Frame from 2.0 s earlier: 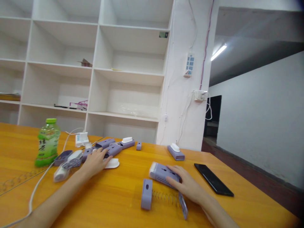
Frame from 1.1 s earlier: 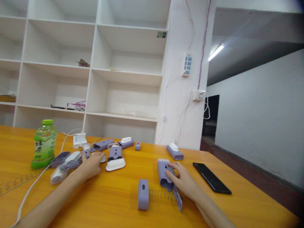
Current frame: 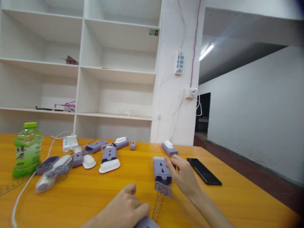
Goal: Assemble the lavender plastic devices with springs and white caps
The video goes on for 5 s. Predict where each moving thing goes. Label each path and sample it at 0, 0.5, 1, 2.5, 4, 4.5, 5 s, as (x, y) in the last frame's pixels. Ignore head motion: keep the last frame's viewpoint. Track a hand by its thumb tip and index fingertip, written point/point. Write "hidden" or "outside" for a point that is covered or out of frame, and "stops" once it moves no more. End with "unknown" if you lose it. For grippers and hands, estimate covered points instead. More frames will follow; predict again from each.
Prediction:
lavender device body: (162, 170) (162, 169) (161, 167) (159, 178) (160, 179) stops
lavender end cap with spring: (147, 224) (168, 212) (161, 185) (147, 178) stops
left hand: (150, 221)/(141, 221) (174, 227)/(158, 209) (163, 195)/(156, 176) (148, 189)/(148, 168) (149, 194)/(147, 172) stops
right hand: (167, 158)/(171, 172) (165, 162)/(164, 163) (158, 153)/(158, 153) (152, 195)/(152, 171) (155, 187)/(152, 175) (153, 188)/(151, 176) (150, 196)/(151, 171)

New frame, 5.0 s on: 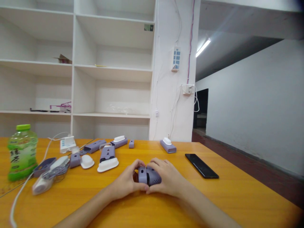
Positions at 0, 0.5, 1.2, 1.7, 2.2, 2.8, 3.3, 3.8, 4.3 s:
lavender device body: (155, 176) (156, 174) (155, 175) (155, 177) (154, 178) (154, 167) (148, 174) (148, 174) (146, 181)
lavender end cap with spring: (143, 175) (140, 176) (140, 177) (140, 179) (140, 179) (160, 181) (162, 186) (163, 173) (159, 179)
white oval cap: (108, 165) (108, 165) (108, 165) (108, 165) (108, 165) (108, 165) (117, 162) (138, 162) (145, 168)
left hand: (148, 190)/(145, 169) (146, 190)/(143, 170) (145, 192)/(140, 172) (146, 194)/(141, 173) (147, 193)/(141, 173) (152, 178)/(147, 169) (113, 168)/(115, 159) (137, 167)/(137, 156) (146, 176)/(145, 163)
right hand: (148, 191)/(148, 168) (155, 190)/(155, 166) (153, 191)/(154, 167) (153, 194)/(153, 169) (152, 193)/(153, 169) (156, 167)/(153, 163) (156, 184)/(149, 161) (157, 185)/(156, 156) (152, 194)/(150, 158)

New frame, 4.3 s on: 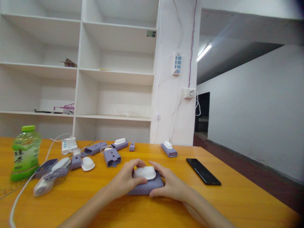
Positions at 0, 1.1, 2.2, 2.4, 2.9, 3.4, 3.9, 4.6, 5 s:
lavender device body: (146, 186) (144, 187) (143, 188) (144, 188) (144, 188) (144, 188) (143, 188) (148, 178) (149, 172)
lavender end cap with spring: (160, 184) (160, 188) (160, 189) (160, 189) (160, 190) (159, 190) (159, 191) (157, 189) (155, 180)
white oval cap: (145, 173) (144, 173) (144, 175) (144, 175) (143, 176) (143, 175) (141, 175) (149, 164) (150, 160)
left hand: (146, 180)/(145, 168) (140, 188)/(141, 163) (142, 185)/(143, 167) (141, 189)/(142, 167) (140, 198)/(141, 168) (141, 198)/(142, 169) (142, 197)/(142, 168) (137, 176)/(139, 164) (135, 176)/(139, 166)
right hand: (153, 200)/(151, 162) (149, 178)/(149, 169) (149, 182)/(151, 172) (150, 183)/(150, 168) (149, 182)/(147, 171) (148, 181)/(147, 171) (146, 181)/(145, 171) (150, 189)/(148, 166) (149, 185)/(147, 167)

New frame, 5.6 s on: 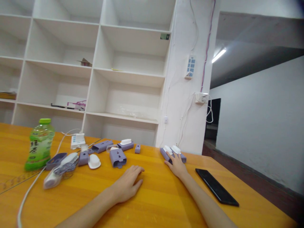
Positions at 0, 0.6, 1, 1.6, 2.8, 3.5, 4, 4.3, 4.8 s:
lavender end cap with spring: (169, 170) (173, 158) stops
lavender device body: (118, 158) (114, 154) (141, 176) (150, 185) (154, 185) (162, 183) (151, 187) (157, 188) (157, 189)
small white roller: hidden hidden (115, 150) (115, 150) hidden (136, 157) (139, 174) (143, 181) (144, 187)
left hand: (142, 180)/(146, 173) (128, 163)/(131, 155) (140, 177)/(140, 171) (91, 153)/(90, 150) (119, 155)/(122, 149) (138, 156)/(137, 153) (143, 163)/(140, 165) (146, 167)/(138, 169) (148, 174)/(144, 177)
right hand: (167, 161)/(168, 152) (165, 165)/(169, 155) (163, 194)/(162, 171) (156, 196)/(156, 181) (158, 196)/(157, 176) (159, 186)/(166, 180) (155, 205)/(148, 180) (151, 203)/(156, 183) (152, 205)/(157, 178)

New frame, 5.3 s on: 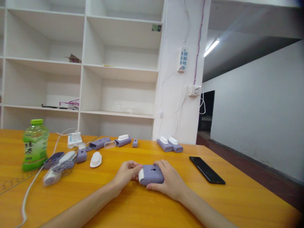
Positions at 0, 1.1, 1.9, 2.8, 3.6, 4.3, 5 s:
lavender device body: (152, 175) (158, 178) (159, 180) (158, 184) (170, 159) (167, 163) (164, 166)
small white roller: (141, 175) (148, 179) (148, 181) (149, 190) (163, 156) (160, 160) (157, 163)
left hand: (144, 164)/(140, 168) (152, 172)/(147, 177) (152, 174)/(148, 175) (158, 204)/(152, 198) (136, 157)/(133, 172) (117, 145)/(116, 141) (134, 172)/(140, 165)
right hand: (148, 188)/(153, 167) (154, 188)/(158, 169) (155, 190)/(158, 171) (157, 193)/(154, 172) (169, 163)/(169, 149) (165, 169)/(167, 153) (161, 176)/(164, 156)

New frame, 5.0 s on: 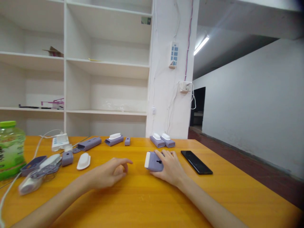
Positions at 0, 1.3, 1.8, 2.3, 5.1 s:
lavender device body: (155, 162) (148, 172) (148, 173) (149, 182) (143, 172)
small white roller: (147, 160) (137, 170) (137, 174) (136, 185) (142, 158)
clear plastic cover: hidden (127, 167) (132, 175) (131, 186) (139, 157)
left hand: (124, 171)/(130, 163) (131, 173)/(132, 160) (126, 176)/(138, 170) (132, 183)/(139, 182) (93, 142)/(89, 143)
right hand: (152, 172)/(155, 152) (143, 189)/(144, 159) (142, 188)/(144, 160) (141, 204)/(142, 165) (145, 181)/(139, 165)

